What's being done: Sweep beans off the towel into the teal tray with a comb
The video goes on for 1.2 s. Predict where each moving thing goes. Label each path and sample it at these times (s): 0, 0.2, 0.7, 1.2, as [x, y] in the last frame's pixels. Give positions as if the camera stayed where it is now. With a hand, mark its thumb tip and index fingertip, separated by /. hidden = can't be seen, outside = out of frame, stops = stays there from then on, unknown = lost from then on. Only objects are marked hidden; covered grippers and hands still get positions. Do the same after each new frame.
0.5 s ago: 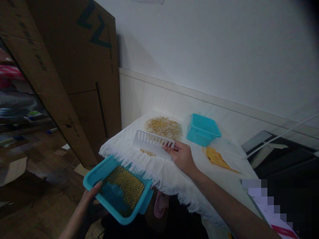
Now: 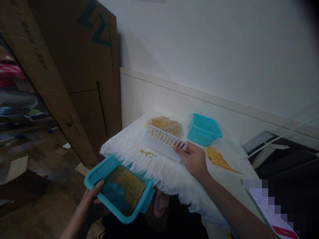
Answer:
teal tray with beans: hidden [120, 189] [127, 192] [129, 194]
white slotted plastic comb: [165, 143] [178, 151] [177, 159] [175, 164]
right hand: [172, 147]/[173, 147] [185, 155]/[186, 156] [187, 163]/[185, 164] [185, 167]/[182, 168]

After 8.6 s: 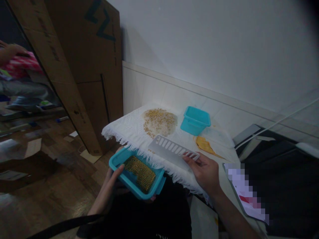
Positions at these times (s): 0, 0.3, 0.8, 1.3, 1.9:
white slotted plastic comb: [173, 151] [179, 142] [178, 142] [175, 144] [173, 143]
right hand: [183, 155]/[182, 155] [187, 146]/[187, 148] [185, 145]/[186, 147] [183, 146]/[183, 148] [182, 148]/[181, 149]

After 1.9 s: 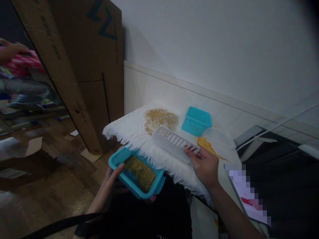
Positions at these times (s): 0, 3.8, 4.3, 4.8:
teal tray with beans: [137, 173] hidden [132, 168] [129, 165]
white slotted plastic comb: [175, 143] [163, 135] [162, 136] [156, 139]
right hand: [184, 148]/[183, 150] [170, 140]/[170, 142] [168, 141]/[169, 142] [163, 142]/[163, 143]

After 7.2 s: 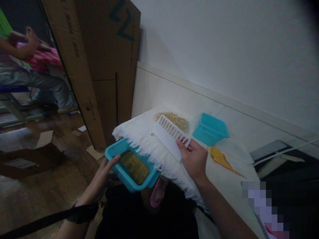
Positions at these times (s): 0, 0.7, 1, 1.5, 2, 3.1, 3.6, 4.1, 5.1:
white slotted plastic comb: [170, 135] [161, 143] [177, 137] [174, 136] [171, 136] [168, 139] [170, 135] [161, 143] [165, 129]
right hand: [177, 141]/[176, 143] [169, 148]/[167, 149] [183, 143]/[183, 145] [182, 141]/[180, 142] [179, 141]/[177, 144] [175, 146]/[173, 149] [176, 142]/[176, 145] [170, 147]/[168, 148] [171, 130]/[170, 131]

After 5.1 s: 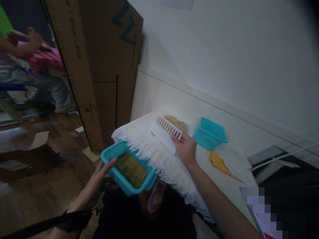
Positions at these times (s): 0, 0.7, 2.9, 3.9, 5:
teal tray with beans: [129, 169] [126, 167] [134, 177] [142, 180] [142, 181]
white slotted plastic comb: [165, 133] [160, 132] [184, 138] [180, 143] [177, 145]
left hand: [118, 157]/[116, 156] [115, 155]/[113, 155] [125, 165]/[120, 162] [135, 168]/[128, 163] [134, 167]/[128, 164]
right hand: [172, 134]/[170, 134] [165, 134]/[164, 136] [193, 141]/[193, 143] [190, 146]/[189, 146] [187, 148]/[186, 148]

